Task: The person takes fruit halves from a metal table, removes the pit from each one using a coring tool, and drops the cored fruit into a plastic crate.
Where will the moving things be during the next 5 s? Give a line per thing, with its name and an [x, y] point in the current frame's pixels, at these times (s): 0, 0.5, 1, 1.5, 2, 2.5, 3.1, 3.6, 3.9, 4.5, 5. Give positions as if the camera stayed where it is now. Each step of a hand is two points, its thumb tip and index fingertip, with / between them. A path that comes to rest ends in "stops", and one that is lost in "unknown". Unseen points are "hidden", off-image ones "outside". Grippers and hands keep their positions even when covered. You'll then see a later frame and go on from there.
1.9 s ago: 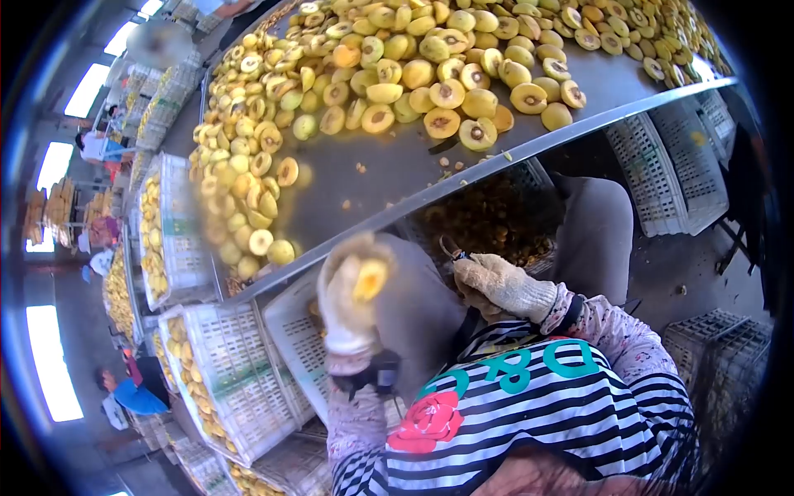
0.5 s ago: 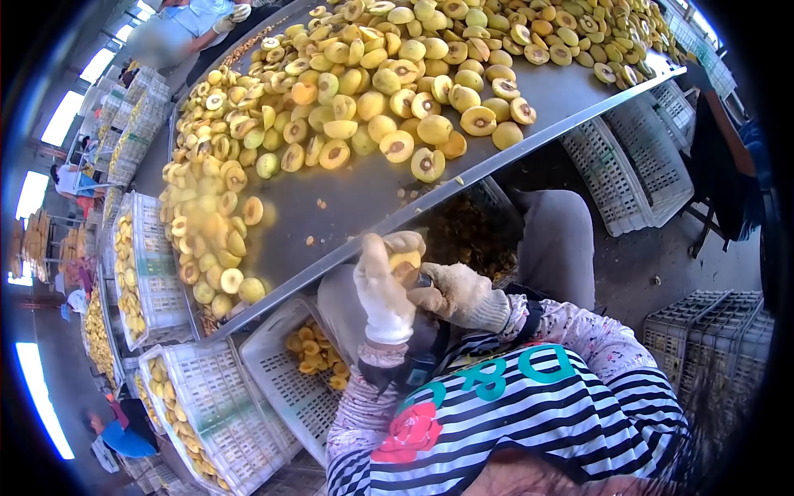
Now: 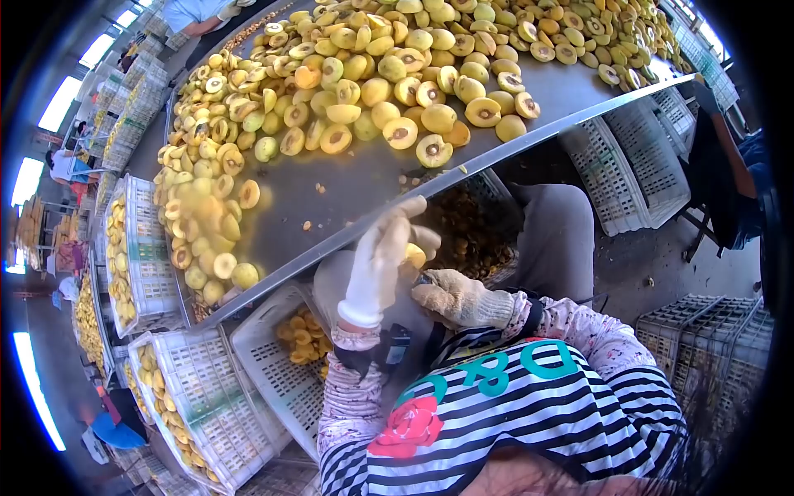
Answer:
metal coring tool: [423, 280] [430, 280] [418, 280] [428, 237] [489, 198] [438, 249] [413, 266] [424, 264] [428, 278] [410, 286] [418, 241]
yellow peach half: [413, 257] [424, 254] [393, 249] [348, 294] hidden hidden hidden hidden hidden hidden hidden
yellow peach half: [434, 150] [434, 150] [434, 150] [434, 150] [450, 147] [430, 225] [395, 246] [411, 239] [423, 257] [400, 260] hidden
left hand: [398, 216]/[420, 208] [412, 223]/[434, 208] [372, 220]/[396, 204] [340, 276]/[353, 273] [453, 153]/[440, 134] [402, 205]/[426, 202] [364, 221]/[394, 220] [393, 240]/[404, 210] [396, 236]/[429, 236] [381, 233]/[424, 211] [310, 257]/[312, 247]
right hand: [413, 293]/[421, 307] [420, 294]/[431, 314] [417, 294]/[430, 315] [436, 246]/[445, 284] [479, 214]/[474, 235] [430, 262]/[427, 269] [398, 283]/[402, 287] [420, 283]/[421, 305] [422, 305]/[430, 322] [421, 283]/[435, 321] [422, 251]/[434, 287]

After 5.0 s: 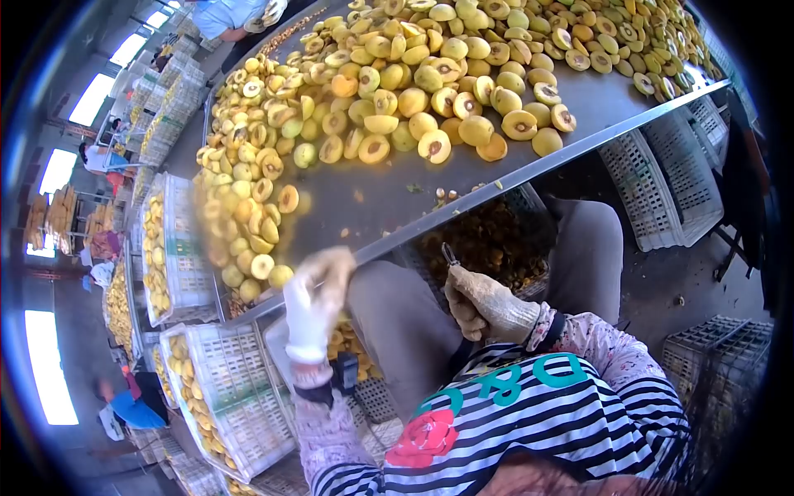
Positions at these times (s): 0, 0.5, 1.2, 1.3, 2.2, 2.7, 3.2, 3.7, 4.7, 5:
metal coring tool: [450, 257] [477, 238] [447, 280] [446, 282] [444, 298] [450, 268] [480, 243] [466, 260] [448, 284] [456, 288]
yellow peach half: [373, 149] [393, 158] [427, 267] [425, 268] [441, 278] hidden hidden hidden hidden hidden
yellow peach half: [381, 124] [381, 124] [381, 124] [381, 124] [381, 124] [381, 124] [383, 145] [436, 241] [428, 271] [443, 273]
left hand: [345, 268]/[348, 258] [403, 162]/[388, 151] [391, 249]/[421, 237] [391, 249]/[417, 236] [433, 256]/[456, 239] [357, 291]/[358, 282] [393, 151]/[375, 134] [445, 265]/[425, 218] [413, 238]/[426, 225] [429, 244]/[442, 232]
right hand: [454, 267]/[463, 302] [475, 256]/[482, 278] [433, 296]/[436, 297] [431, 296]/[436, 298] [441, 302]/[458, 331] [459, 273]/[463, 307] [482, 257]/[488, 288] [460, 272]/[469, 295] [434, 302]/[438, 308] [440, 305]/[444, 306]

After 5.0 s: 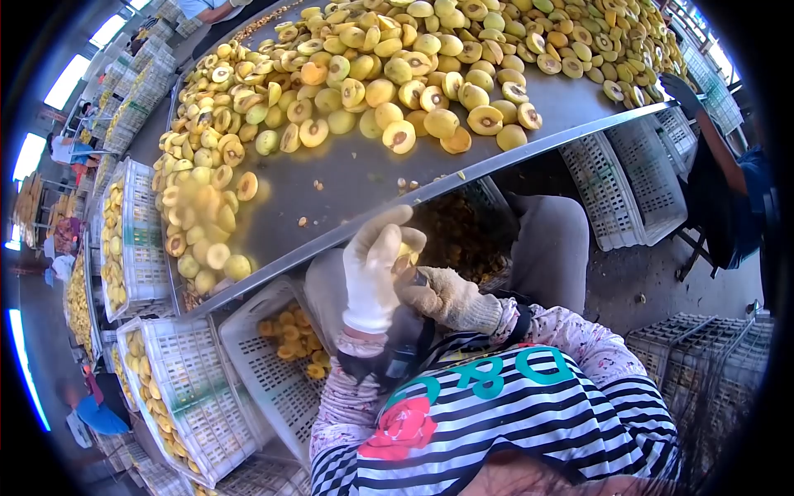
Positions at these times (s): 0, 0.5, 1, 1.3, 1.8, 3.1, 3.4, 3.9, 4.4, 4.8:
metal coring tool: [417, 277] [404, 282] [387, 291] [410, 254] [464, 221] [400, 281] [391, 292] [414, 283] [406, 257] [420, 273]
yellow peach half: [404, 258] [398, 261] [376, 256] [301, 281] hidden hidden hidden hidden hidden hidden
yellow peach half: [398, 136] [398, 136] [398, 136] [398, 136] [400, 137] [386, 262] [380, 274] [381, 247] [389, 258] hidden
left hand: [391, 229]/[405, 217] [401, 232]/[420, 229] [362, 223]/[383, 214] [286, 268]/[293, 253] [402, 138]/[395, 119] [356, 236]/[391, 247] [361, 261]/[387, 270] [346, 217]/[380, 212] [375, 250]/[396, 240] [223, 253]/[239, 254]
right hand: [401, 292]/[404, 296] [399, 290]/[422, 314] [403, 273]/[416, 319] [421, 255]/[424, 293] [465, 234]/[470, 268] [389, 289]/[405, 311] [384, 297]/[401, 310] [418, 293]/[436, 320] [396, 285]/[395, 281] [415, 307]/[421, 297]

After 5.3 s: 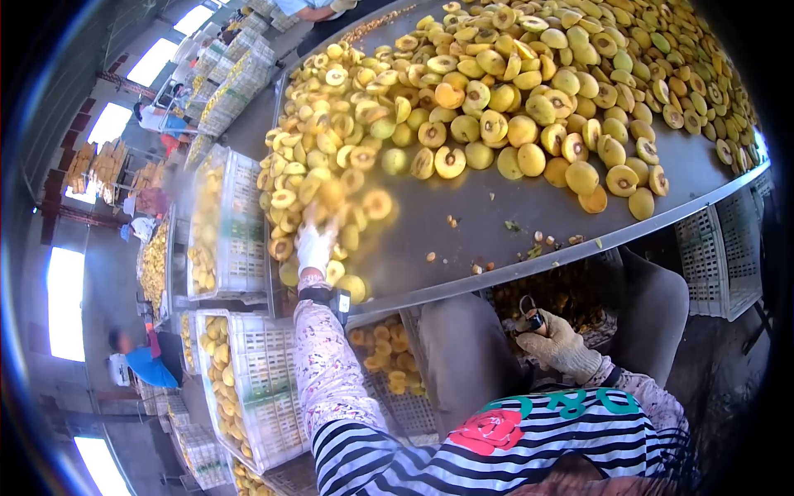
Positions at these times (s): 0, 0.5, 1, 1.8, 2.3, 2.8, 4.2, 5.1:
metal coring tool: [531, 314] [540, 319] [549, 316] [539, 335] [542, 347] [550, 355] [555, 360] [567, 318]
yellow peach half: hidden [481, 252] [489, 250] [531, 319] [541, 327] [546, 334] [564, 337] hidden
greenish-yellow peach half: hidden [431, 237] [444, 238] [463, 239] stops
orange-yellow peach half: [377, 205] [500, 213] stops
yellow peach half: hidden [373, 223] [405, 210] stops
left hand: [335, 221]/[312, 204] [427, 218]/[424, 215] [500, 258]/[495, 230] [512, 299]/[526, 297] [535, 325]/[550, 313] [533, 307]/[559, 286] [565, 317]/[579, 333] [423, 348]/[420, 333]
right hand: [520, 342]/[523, 335] [532, 339]/[536, 344] [546, 334]/[543, 344] [528, 349]/[525, 357] [534, 363]/[535, 384] [547, 362]/[549, 391] [562, 361]/[561, 396] [572, 325]/[563, 361]

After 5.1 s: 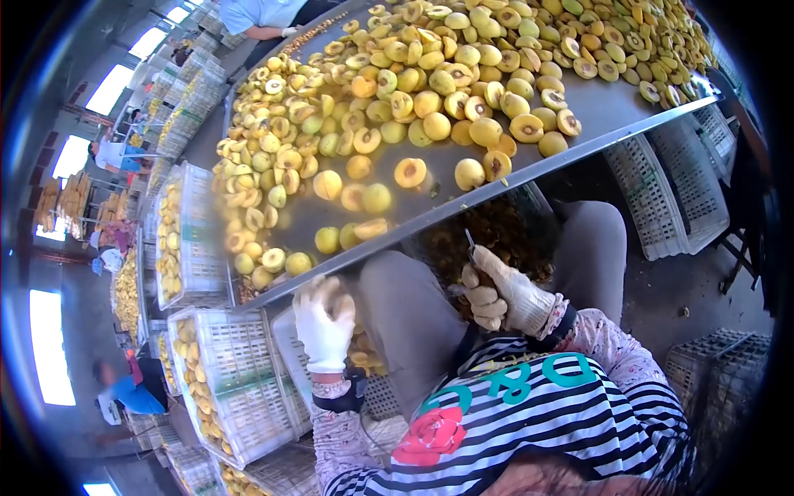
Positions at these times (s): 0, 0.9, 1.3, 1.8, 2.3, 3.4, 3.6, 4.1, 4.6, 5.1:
metal coring tool: [471, 243] [445, 270] [433, 281] [443, 279] [450, 279] [446, 279] [458, 285] [436, 290] [488, 215] [475, 251]
greenish-yellow peach half: [376, 198] [428, 255] [415, 265] [416, 264] [428, 268] [440, 254] [450, 262] [440, 268] [424, 246] hidden
left hand: [345, 291]/[342, 278] [392, 233]/[428, 227] [392, 241]/[419, 238] [388, 250]/[414, 233] [395, 244]/[433, 236] [421, 239]/[440, 224] [434, 228]/[457, 220] [429, 243]/[448, 220] [395, 226]/[410, 208] [368, 226]/[347, 219]
right hand: [479, 250]/[478, 285] [435, 282]/[445, 301] [420, 297]/[424, 306] [432, 293]/[439, 293] [439, 292]/[446, 301] [450, 285]/[461, 313] [446, 297]/[454, 314] [441, 289]/[455, 318] [496, 222]/[483, 254] [473, 270]/[469, 267]

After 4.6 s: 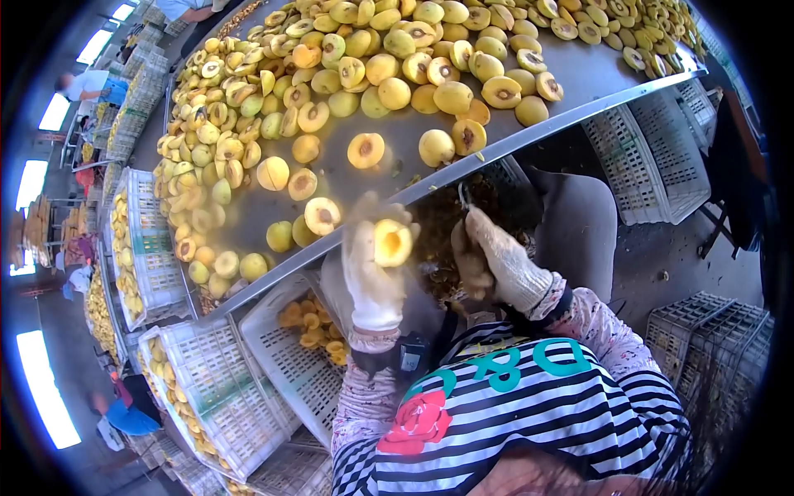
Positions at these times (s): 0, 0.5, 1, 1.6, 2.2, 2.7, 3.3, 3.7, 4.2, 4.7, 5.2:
metal coring tool: [465, 201] [451, 244] [423, 275] [418, 267] [434, 264] [448, 269] [456, 269] [441, 274] [441, 281] [438, 284] [430, 299]
yellow peach half: [323, 216] [322, 216] [374, 254] [394, 255] [420, 238] [444, 243] [438, 250] [433, 254] [436, 260] [438, 265] [423, 284]
left hand: [354, 226]/[369, 200] [322, 221]/[297, 214] [362, 245]/[355, 231] [352, 231]/[382, 227] [403, 242]/[411, 210] [421, 241]/[424, 205] [461, 259]/[459, 226] [409, 253]/[418, 215] [432, 266]/[444, 236] [432, 242]/[447, 214] [413, 258]/[422, 216]
right hand: [475, 210]/[462, 248] [452, 270]/[445, 261] [426, 294]/[423, 284] [403, 284]/[412, 278] [419, 289]/[421, 291] [435, 289]/[428, 281] [445, 293]/[442, 310] [428, 304]/[422, 291] [424, 303]/[425, 295] [427, 305]/[430, 307] [418, 320]/[443, 335]

